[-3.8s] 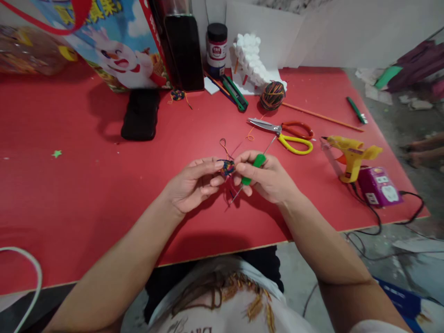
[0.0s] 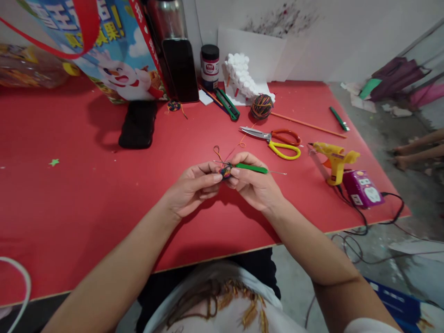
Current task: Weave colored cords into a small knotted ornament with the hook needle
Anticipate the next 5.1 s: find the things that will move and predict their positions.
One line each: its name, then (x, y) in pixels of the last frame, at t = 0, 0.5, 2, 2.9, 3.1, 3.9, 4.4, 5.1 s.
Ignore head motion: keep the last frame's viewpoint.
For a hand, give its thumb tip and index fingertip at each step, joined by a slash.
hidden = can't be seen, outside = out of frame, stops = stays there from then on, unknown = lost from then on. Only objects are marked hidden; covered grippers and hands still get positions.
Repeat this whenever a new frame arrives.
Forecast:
left hand: (225, 177)/(221, 175) (226, 175)/(219, 176) (215, 161)/(215, 170) (224, 178)/(221, 180) (222, 183)/(221, 181) (226, 175)/(220, 174) (223, 170)/(221, 176) (217, 175)/(220, 174)
right hand: (230, 170)/(234, 164) (230, 165)/(232, 163) (232, 172)/(235, 161) (228, 172)/(233, 161) (226, 180)/(229, 164) (227, 175)/(232, 162) stops

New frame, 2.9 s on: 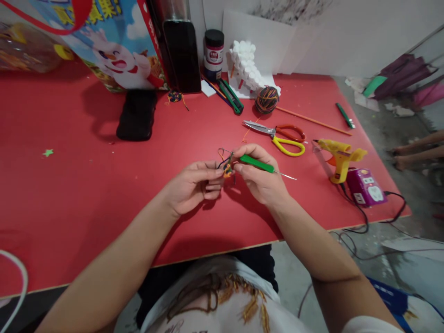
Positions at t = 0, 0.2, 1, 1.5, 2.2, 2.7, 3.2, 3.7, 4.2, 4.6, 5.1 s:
left hand: (229, 173)/(225, 175) (227, 179)/(224, 176) (231, 170)/(223, 169) (228, 165)/(225, 171) (221, 171)/(224, 169) (226, 172)/(221, 163) (230, 171)/(222, 171) (229, 166)/(217, 164) (229, 169)/(217, 166) (228, 172)/(217, 166) (196, 144)/(181, 130)
right hand: (233, 167)/(238, 156) (231, 175)/(235, 159) (232, 171)/(237, 156) (233, 168)/(237, 156) (230, 170)/(236, 157) (229, 170)/(235, 157) (232, 176)/(239, 159) (228, 171)/(237, 158) (229, 174)/(237, 161) (230, 171)/(235, 160) (234, 163)/(241, 155)

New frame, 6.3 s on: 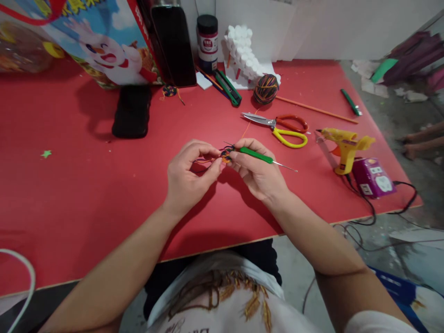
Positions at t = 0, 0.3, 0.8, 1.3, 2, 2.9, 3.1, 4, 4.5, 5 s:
green-handled hook needle: (256, 155) (255, 157) (256, 156) (256, 157) (272, 148) (256, 158) (255, 160) (254, 160) (258, 157) (255, 157)
multicolored knotted cord ornament: (226, 155) (226, 158) (225, 155) (228, 157) (242, 145) (225, 157) stops
right hand: (231, 154)/(240, 147) (228, 155)/(239, 148) (230, 154)/(239, 147) (229, 156)/(237, 148) (244, 143)/(255, 137) (226, 166)/(237, 151) (226, 165)/(235, 151) (228, 161)/(233, 153) (230, 161)/(237, 150) (226, 163)/(235, 150)

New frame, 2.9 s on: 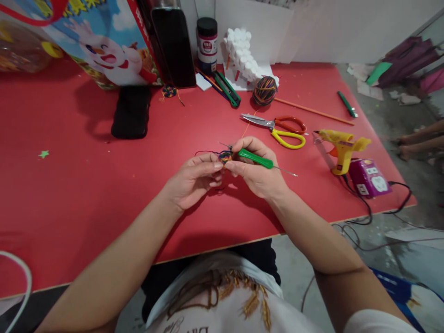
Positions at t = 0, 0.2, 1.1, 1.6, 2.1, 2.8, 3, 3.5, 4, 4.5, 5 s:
multicolored knotted cord ornament: (225, 157) (224, 158) (225, 161) (226, 160) (224, 158) (219, 165) (219, 166) (218, 163) (221, 156) stops
left hand: (227, 166)/(220, 166) (224, 162)/(218, 161) (228, 166)/(220, 161) (224, 160)/(219, 162) (227, 164)/(220, 164) (219, 161)/(214, 158) (217, 165)/(217, 165) (217, 161)/(226, 152) (227, 161)/(221, 147) (225, 163)/(218, 148) (229, 170)/(224, 150)
right hand: (226, 167)/(237, 152) (226, 166)/(235, 152) (228, 162)/(233, 153) (230, 162)/(237, 151) (226, 163)/(235, 151) (224, 169)/(230, 156) (222, 170)/(229, 160) (224, 164)/(231, 156) stops

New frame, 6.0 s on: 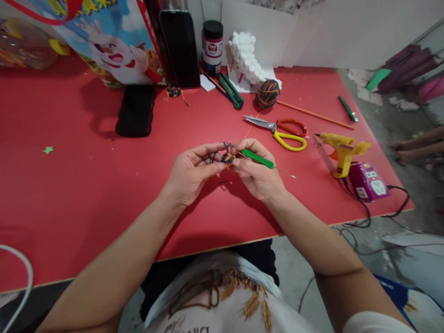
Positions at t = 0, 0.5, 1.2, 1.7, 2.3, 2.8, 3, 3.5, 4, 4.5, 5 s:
green-handled hook needle: (257, 158) (256, 159) (257, 157) (256, 158) (255, 162) (263, 161) (263, 162) (256, 171) (264, 159) stops
multicolored knotted cord ornament: (228, 158) (226, 160) (230, 156) (226, 157) (223, 152) (223, 152) (225, 154) (222, 174) (232, 159) stops
left hand: (229, 166)/(225, 146) (226, 161)/(222, 146) (230, 157)/(227, 148) (226, 159)/(225, 146) (222, 153)/(220, 150) (222, 155)/(221, 156) (224, 159)/(225, 162) (221, 177)/(222, 185) (235, 169)/(236, 166) (229, 159)/(224, 158) (227, 161)/(228, 161)
right hand: (232, 162)/(240, 150) (229, 164)/(238, 152) (231, 157)/(240, 148) (229, 159)/(240, 149) (231, 158)/(238, 151) (237, 155)/(244, 150) (238, 156)/(241, 151) (227, 170)/(231, 164) (236, 154)/(244, 150) (236, 151)/(241, 149) (236, 156)/(242, 149)

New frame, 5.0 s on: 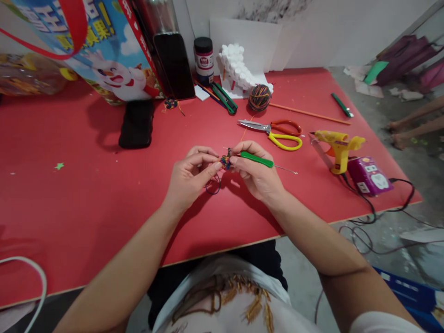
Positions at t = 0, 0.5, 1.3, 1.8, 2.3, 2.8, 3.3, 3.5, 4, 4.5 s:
right hand: (229, 159)/(236, 153) (224, 168)/(232, 156) (224, 166)/(232, 156) (225, 163)/(233, 155) (226, 169)/(232, 154) (224, 165)/(231, 154) (225, 167)/(233, 155) (226, 164)/(235, 152) stops

